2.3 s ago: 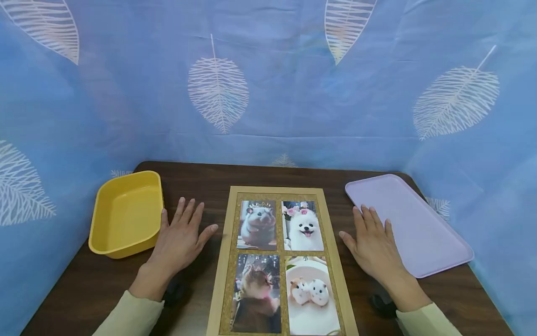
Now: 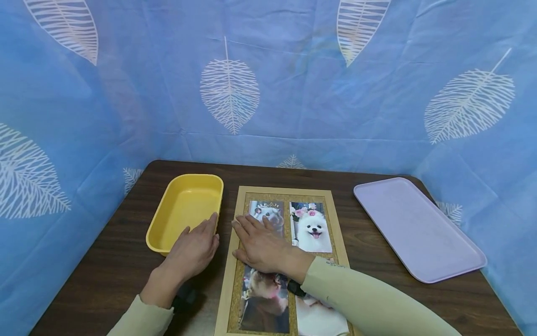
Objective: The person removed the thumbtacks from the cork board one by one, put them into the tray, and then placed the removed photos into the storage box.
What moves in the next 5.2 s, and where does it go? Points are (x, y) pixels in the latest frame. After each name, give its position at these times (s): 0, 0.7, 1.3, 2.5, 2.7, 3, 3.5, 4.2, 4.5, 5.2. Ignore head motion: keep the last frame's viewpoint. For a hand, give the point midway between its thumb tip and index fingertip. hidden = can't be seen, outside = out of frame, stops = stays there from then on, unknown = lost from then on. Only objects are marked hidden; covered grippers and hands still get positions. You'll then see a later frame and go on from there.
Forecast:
lavender plastic tray: (418, 228) (418, 228) (418, 228) (406, 240) (403, 245) stops
left hand: (222, 226) (226, 229) (247, 231) (261, 242) (261, 242) (261, 243) (262, 240) (272, 214) (266, 210) (272, 199)

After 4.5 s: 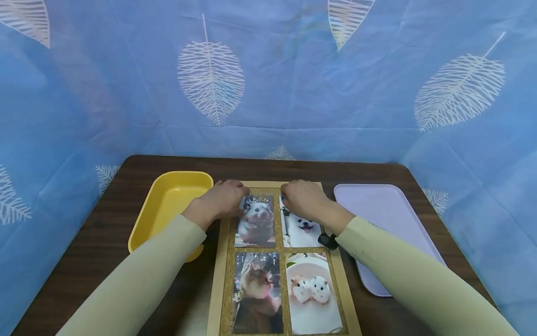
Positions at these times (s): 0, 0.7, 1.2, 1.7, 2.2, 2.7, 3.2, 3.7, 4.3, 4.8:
left hand: (255, 205) (262, 194) (272, 202) (260, 206) (259, 208) unknown
right hand: (290, 200) (278, 191) (286, 193) (278, 192) (269, 194) (266, 194) (265, 187) (262, 191) (259, 197) (260, 197)

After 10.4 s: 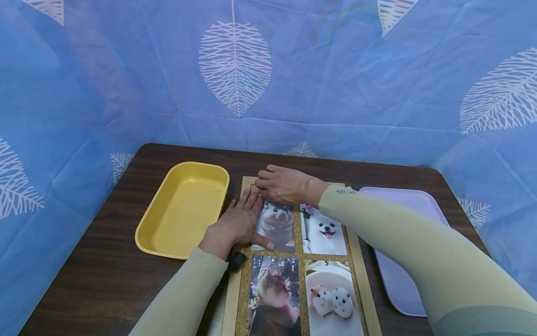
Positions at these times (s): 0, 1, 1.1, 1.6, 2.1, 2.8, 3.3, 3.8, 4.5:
right hand: (272, 196) (271, 195) (271, 195) (271, 195) (272, 197) (273, 192) (291, 190) (329, 198) (391, 214)

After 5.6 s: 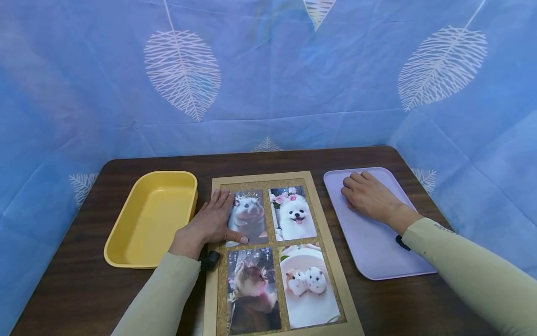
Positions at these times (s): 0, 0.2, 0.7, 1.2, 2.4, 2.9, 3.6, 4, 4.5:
right hand: (354, 195) (354, 195) (355, 194) (353, 192) (294, 202) (278, 207) (271, 228) stops

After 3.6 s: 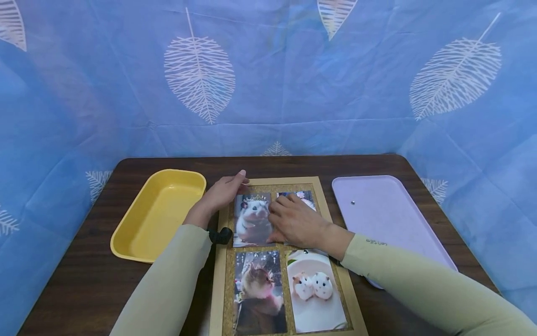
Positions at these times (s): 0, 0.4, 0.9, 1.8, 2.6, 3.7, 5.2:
photo of a crowned white hamster: (254, 219) (254, 220) (254, 219) (254, 219) (256, 217) (256, 216) (237, 203)
left hand: (254, 178) (257, 178) (249, 174) (233, 183) (232, 183) (251, 197) (231, 185)
right hand: (278, 232) (278, 233) (278, 233) (277, 233) (278, 234) (278, 233) (310, 231)

